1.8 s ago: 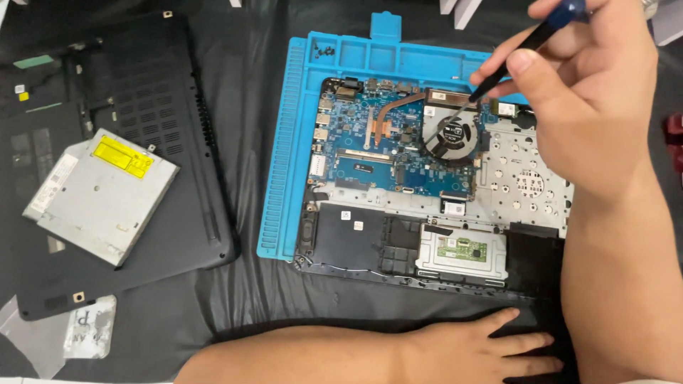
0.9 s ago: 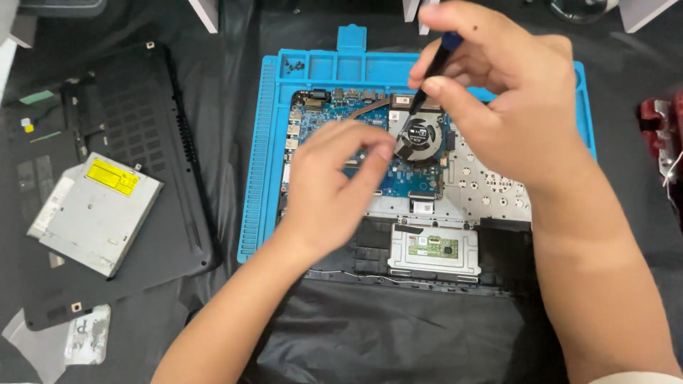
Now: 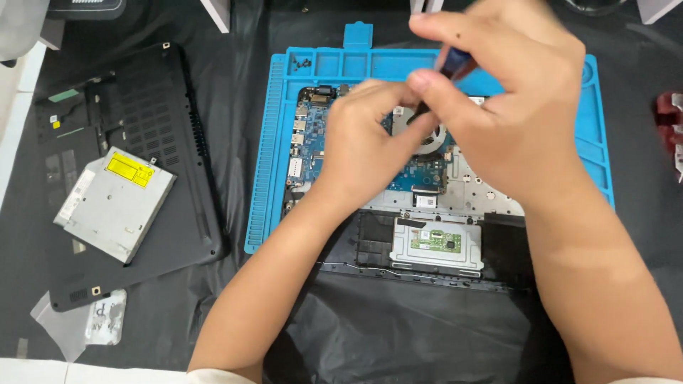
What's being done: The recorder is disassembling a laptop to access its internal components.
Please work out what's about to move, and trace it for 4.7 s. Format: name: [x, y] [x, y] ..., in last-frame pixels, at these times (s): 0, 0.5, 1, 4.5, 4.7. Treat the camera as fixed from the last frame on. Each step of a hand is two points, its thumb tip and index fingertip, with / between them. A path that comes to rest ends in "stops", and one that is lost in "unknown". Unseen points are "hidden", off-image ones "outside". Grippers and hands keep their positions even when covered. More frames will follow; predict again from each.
black precision screwdriver with blue cap: [435, 90] [433, 84] [434, 93] hidden [526, 30]
left hand: [431, 117]/[423, 96] [436, 111]/[434, 84] [438, 115]/[422, 99] [376, 115]/[377, 92] [425, 194]/[428, 146]
right hand: [422, 74]/[432, 16] [448, 77]/[440, 27] [430, 76]/[431, 17] unknown

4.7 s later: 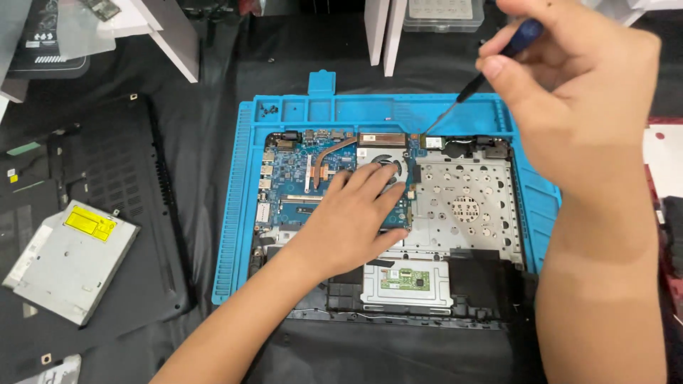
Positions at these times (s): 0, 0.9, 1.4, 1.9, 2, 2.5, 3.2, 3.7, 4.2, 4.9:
black precision screwdriver with blue cap: [477, 81] [458, 85] [459, 83] [455, 87] [456, 86] [458, 83] [443, 88] stops
left hand: [401, 233]/[399, 185] [403, 228]/[404, 180] [404, 228]/[403, 181] [404, 228]/[403, 180] [405, 228]/[403, 180] [405, 228]/[403, 180] [406, 227]/[403, 179] [375, 198]/[371, 167] [381, 200]/[371, 167] [384, 199]/[371, 165]
right hand: [491, 54]/[502, 6] [478, 66]/[473, 57] [479, 60]/[473, 56] [480, 62]/[474, 60] [482, 61]/[475, 58] [482, 59]/[477, 58] [451, 59]/[457, 42] [451, 43]/[465, 30] [469, 70]/[476, 43] [474, 69]/[468, 57]

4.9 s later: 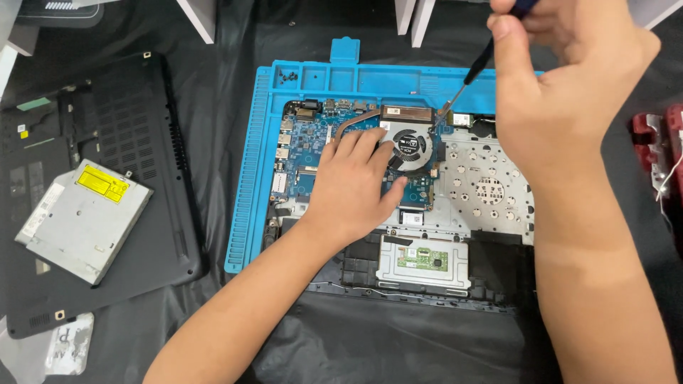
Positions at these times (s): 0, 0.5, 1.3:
right hand: [517, 44]/[513, 29] [484, 44]/[516, 6] [517, 35]/[510, 10]

